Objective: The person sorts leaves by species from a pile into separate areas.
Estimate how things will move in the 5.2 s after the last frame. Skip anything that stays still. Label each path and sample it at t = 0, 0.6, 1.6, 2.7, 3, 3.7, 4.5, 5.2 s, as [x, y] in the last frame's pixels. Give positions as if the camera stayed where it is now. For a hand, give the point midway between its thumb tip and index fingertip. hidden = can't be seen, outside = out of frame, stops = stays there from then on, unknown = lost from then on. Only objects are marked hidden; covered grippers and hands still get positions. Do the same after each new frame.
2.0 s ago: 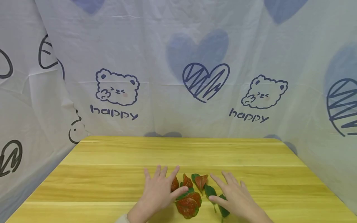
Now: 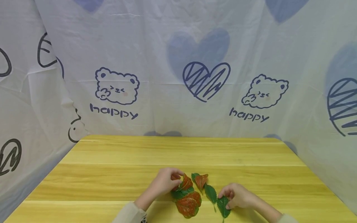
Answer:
small red leaf: [187, 181] [188, 182] [187, 180] [170, 170] [164, 168] [144, 166] [130, 166] [127, 169]
left hand: [182, 175] [185, 177] [185, 174] [167, 166] [161, 165] [143, 163] [129, 163] [126, 166]

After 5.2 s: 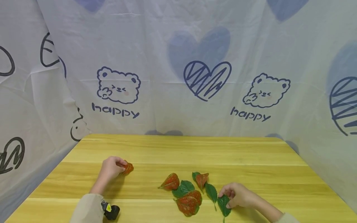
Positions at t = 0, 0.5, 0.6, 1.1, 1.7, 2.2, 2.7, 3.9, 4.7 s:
left hand: [127, 164] [126, 164] [125, 163] [132, 155] [147, 155] [160, 161] [175, 170] [193, 196] [189, 195]

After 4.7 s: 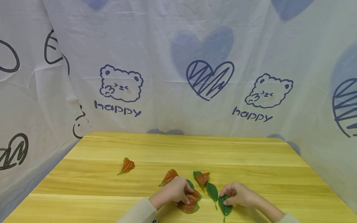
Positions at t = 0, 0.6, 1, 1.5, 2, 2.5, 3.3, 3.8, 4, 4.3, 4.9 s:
broad green leaf: [225, 205] [226, 204] [226, 202] [227, 195] [224, 181] [221, 170] [225, 167] stops
right hand: [218, 196] [219, 198] [221, 197] [222, 191] [218, 177] [218, 166] [222, 164] [222, 164] [223, 163] [224, 164] [220, 172]

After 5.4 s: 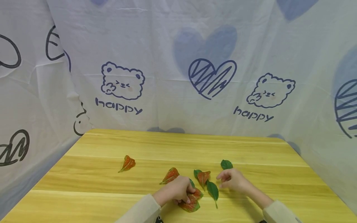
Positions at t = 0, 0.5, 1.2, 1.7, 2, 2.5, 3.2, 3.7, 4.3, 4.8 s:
small red leaf: [204, 178] [204, 178] [204, 178] [204, 178] [204, 178] [204, 178] [206, 177] [207, 177] [202, 172] [193, 167]
left hand: [191, 192] [191, 192] [191, 192] [194, 184] [195, 174] [197, 173] [199, 174] [202, 173] [199, 167] [189, 164]
right hand: [215, 180] [210, 184] [210, 188] stops

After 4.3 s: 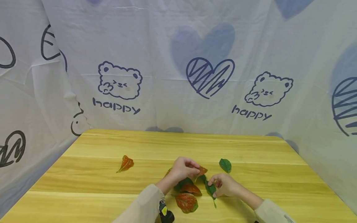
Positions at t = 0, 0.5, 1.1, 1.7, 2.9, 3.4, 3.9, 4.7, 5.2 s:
small red leaf: [201, 171] [191, 167] [169, 164] [151, 162] [137, 164] stops
left hand: [198, 167] [188, 163] [168, 158] [150, 156] [137, 158] [145, 153] [162, 156] [190, 177] [192, 190]

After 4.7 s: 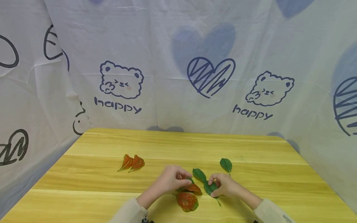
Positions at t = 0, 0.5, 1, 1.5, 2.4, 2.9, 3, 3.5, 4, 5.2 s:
narrow green leaf: [211, 189] [211, 189] [211, 189] [213, 185] [235, 162] [239, 162] stops
left hand: [190, 176] [192, 188] [190, 190] [189, 192] stops
right hand: [207, 187] [207, 187] [207, 186] [210, 183] [232, 161] [236, 160] [236, 161] [235, 163] [236, 162] [212, 166]

